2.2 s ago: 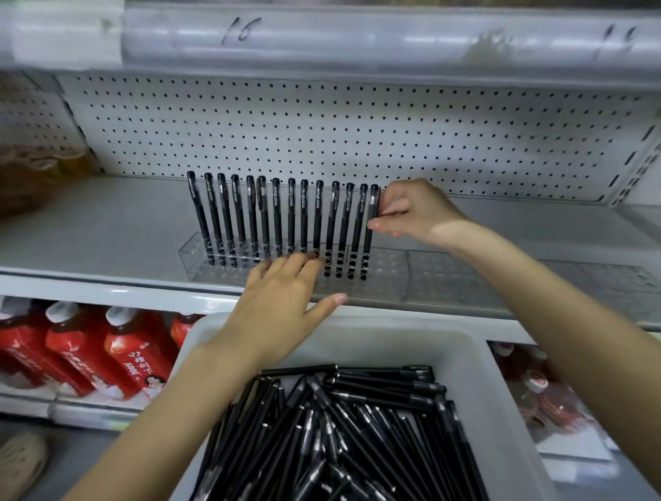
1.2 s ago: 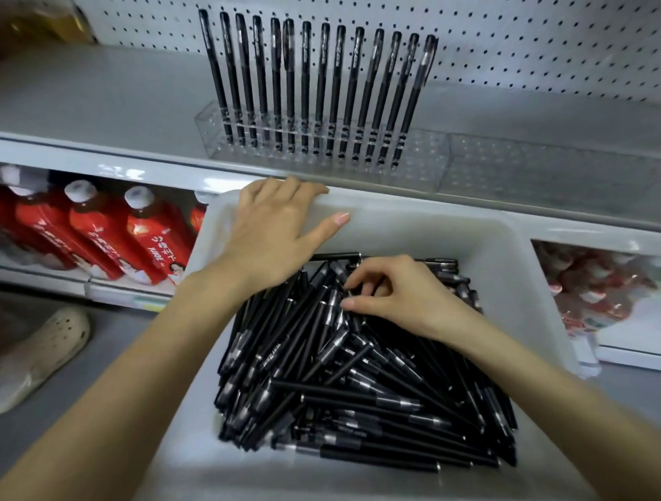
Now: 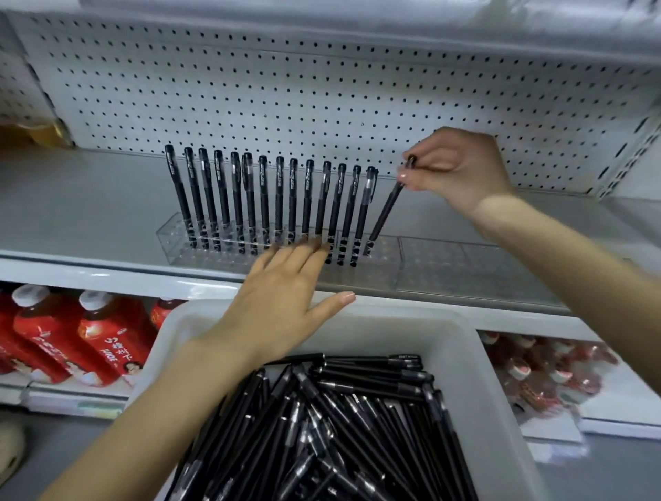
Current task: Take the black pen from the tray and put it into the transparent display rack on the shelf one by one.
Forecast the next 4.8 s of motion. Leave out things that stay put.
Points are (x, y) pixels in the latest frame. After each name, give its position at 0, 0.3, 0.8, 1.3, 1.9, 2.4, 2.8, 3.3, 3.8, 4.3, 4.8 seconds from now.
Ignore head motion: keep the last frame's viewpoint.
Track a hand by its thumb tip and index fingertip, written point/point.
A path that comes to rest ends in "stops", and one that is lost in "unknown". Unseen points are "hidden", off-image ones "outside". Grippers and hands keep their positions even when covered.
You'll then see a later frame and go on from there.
black capped pen: (389, 205) (376, 217) stops
black capped pen: hidden hidden hidden hidden (407, 450) (440, 181) (407, 198) (390, 219) stops
left hand: (353, 292)/(333, 239) (355, 299)/(334, 236) (327, 323)/(313, 275) (310, 344)/(301, 294) (319, 334)/(311, 281) (372, 282)/(352, 237) (371, 291)/(353, 236) stops
right hand: (395, 176)/(407, 158) (372, 204)/(377, 171) (362, 331)/(371, 302) outside/(357, 479) (383, 422)/(381, 392) (435, 149)/(465, 136) (395, 179)/(420, 162) (372, 207)/(381, 176) (373, 168)/(360, 156) (370, 169)/(363, 163) (362, 172)/(371, 169)

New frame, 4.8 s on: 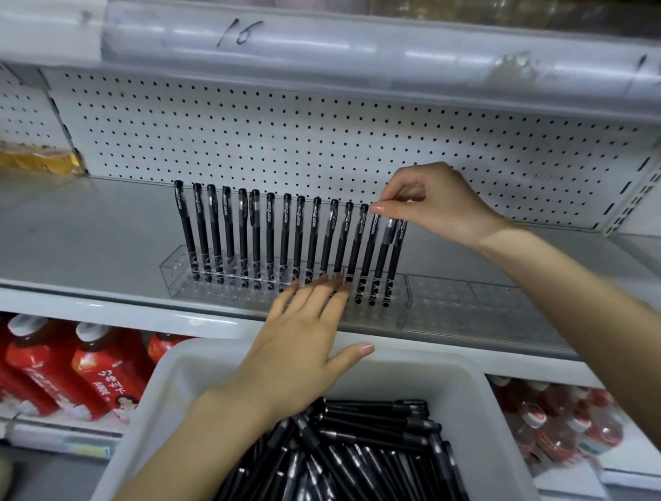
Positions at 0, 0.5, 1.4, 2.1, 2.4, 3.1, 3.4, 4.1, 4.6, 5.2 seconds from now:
black capped pen: hidden hidden hidden hidden (366, 436) (358, 417) (402, 368) (469, 224) (434, 259) (432, 260)
left hand: (376, 340)/(356, 272) (376, 342)/(355, 276) (380, 335)/(350, 274) (324, 396)/(309, 337) (323, 394)/(307, 337) (351, 409)/(354, 404) (355, 383)/(356, 384) (389, 325)/(369, 298) (388, 330)/(366, 297) (353, 349)/(338, 325)
right hand: (370, 210)/(378, 208) (385, 220)/(383, 211) (393, 221)/(409, 186) (359, 458)/(359, 428) (352, 448)/(358, 426) (358, 431)/(353, 426) (452, 360)/(455, 353) (473, 205)/(483, 195) (435, 243)/(435, 233) (430, 354)/(436, 341)

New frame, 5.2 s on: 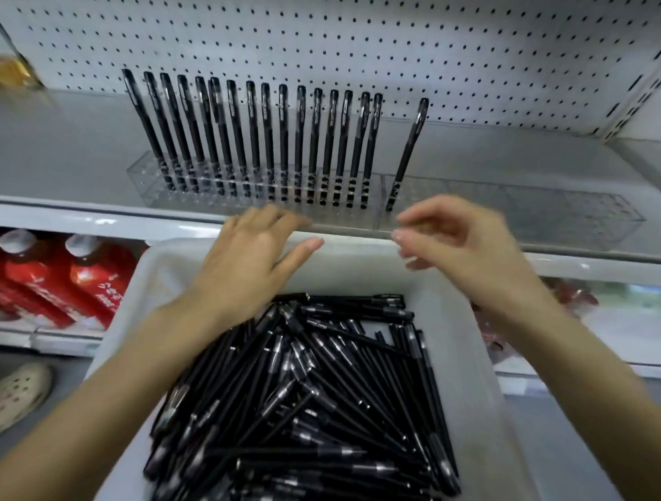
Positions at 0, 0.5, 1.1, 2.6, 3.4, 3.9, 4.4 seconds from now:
black capped pen: hidden hidden (357, 318) (427, 143) (421, 157) stops
left hand: (319, 237)/(311, 223) (297, 254)/(295, 239) (294, 229)/(296, 215) (394, 225)/(384, 194) (389, 223)/(378, 183) (309, 265)/(306, 235) (306, 262)/(307, 235)
right hand: (393, 237)/(399, 225) (332, 339)/(336, 330) (355, 312)/(348, 314) (421, 138)/(442, 80) (436, 168)/(456, 108) (343, 316)/(345, 299) (352, 320)/(355, 313)

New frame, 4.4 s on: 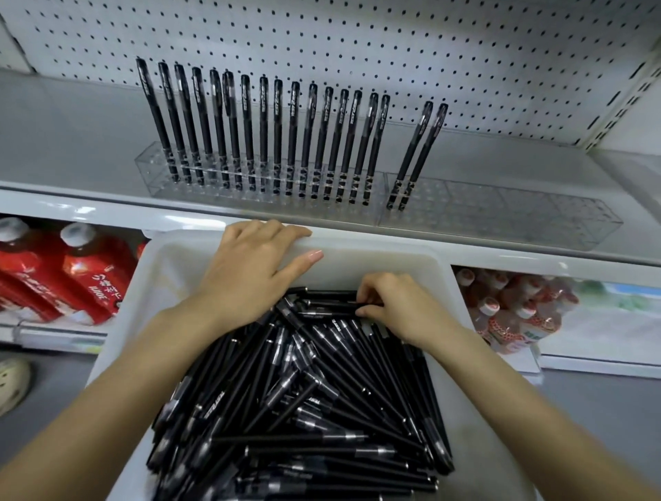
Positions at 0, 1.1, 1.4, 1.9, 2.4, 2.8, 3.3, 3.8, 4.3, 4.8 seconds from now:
black capped pen: (353, 305) (470, 184) (483, 126) (478, 121) (445, 148) (438, 159) stops
black capped pen: hidden hidden hidden hidden hidden hidden hidden (341, 312) (345, 310) (495, 143)
left hand: (318, 250)/(314, 227) (440, 219)/(442, 213) (422, 207)/(396, 185) (410, 225)/(386, 197) (418, 221)/(390, 198) (426, 216)/(397, 187) (376, 238)/(358, 208) (313, 249)/(299, 227) (309, 250)/(296, 227) (406, 207)/(389, 172)
right hand: (354, 312)/(357, 305) (506, 156)/(494, 149) (492, 100)/(505, 88) (485, 91)/(495, 78) (443, 129)/(451, 116) (434, 145)/(443, 140) (387, 240)/(404, 231) (314, 319)/(317, 306) (314, 308)/(318, 307) (500, 124)/(516, 100)

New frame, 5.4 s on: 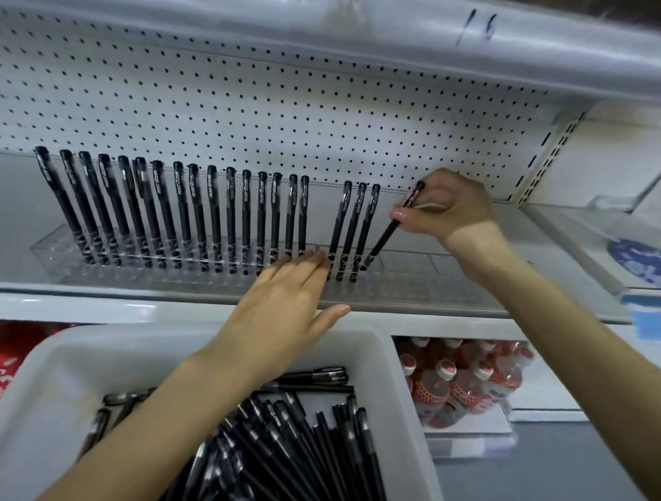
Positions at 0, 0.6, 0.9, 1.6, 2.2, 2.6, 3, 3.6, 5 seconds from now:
black capped pen: (393, 226) (382, 222) (382, 225) (378, 233) stops
black capped pen: hidden hidden hidden hidden hidden (283, 393) (278, 406) (282, 350) (415, 214)
left hand: (345, 305)/(317, 281) (354, 300)/(331, 261) (355, 301)/(334, 254) (334, 274)/(324, 235) (256, 327)/(261, 316) (255, 333)/(260, 318) (249, 333)/(260, 315) (279, 356)/(286, 347) (347, 296)/(323, 271)
right hand: (392, 212)/(414, 200) (381, 213)/(393, 205) (379, 219)/(397, 208) (400, 223)/(412, 203) (280, 390)/(279, 369) (271, 404)/(275, 381) (263, 418)/(274, 407) (270, 370)/(277, 360) (428, 182)/(433, 171)

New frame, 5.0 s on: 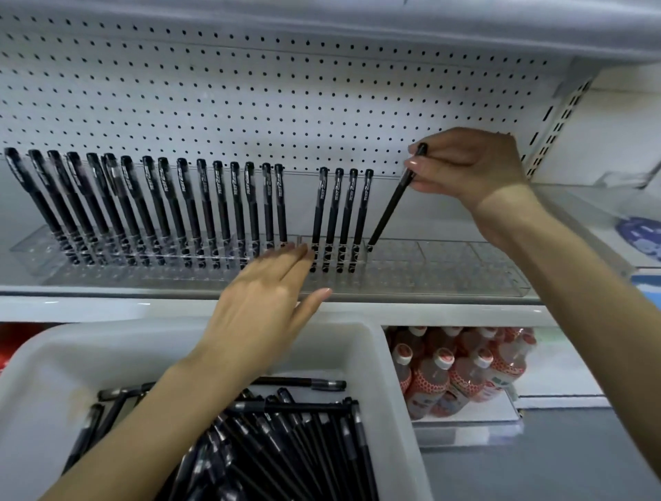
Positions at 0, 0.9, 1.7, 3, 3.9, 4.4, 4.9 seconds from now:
black capped pen: (396, 198) (372, 221) stops
black capped pen: (289, 407) (289, 407) (274, 396) (397, 213) (386, 222) stops
black capped pen: (294, 382) (294, 382) (294, 382) (294, 382) (294, 382) (285, 381) (282, 371)
left hand: (326, 287)/(305, 262) (279, 301)/(275, 273) (192, 325)/(214, 315) (326, 274)/(315, 262) (282, 289)/(285, 280) (215, 316)/(221, 328) (211, 301)/(227, 306)
right hand: (408, 164)/(413, 152) (364, 226)/(377, 213) (247, 404)/(255, 402) (383, 216)/(407, 200) (318, 308)/(327, 284) (310, 388)/(312, 381) (293, 364)/(293, 361)

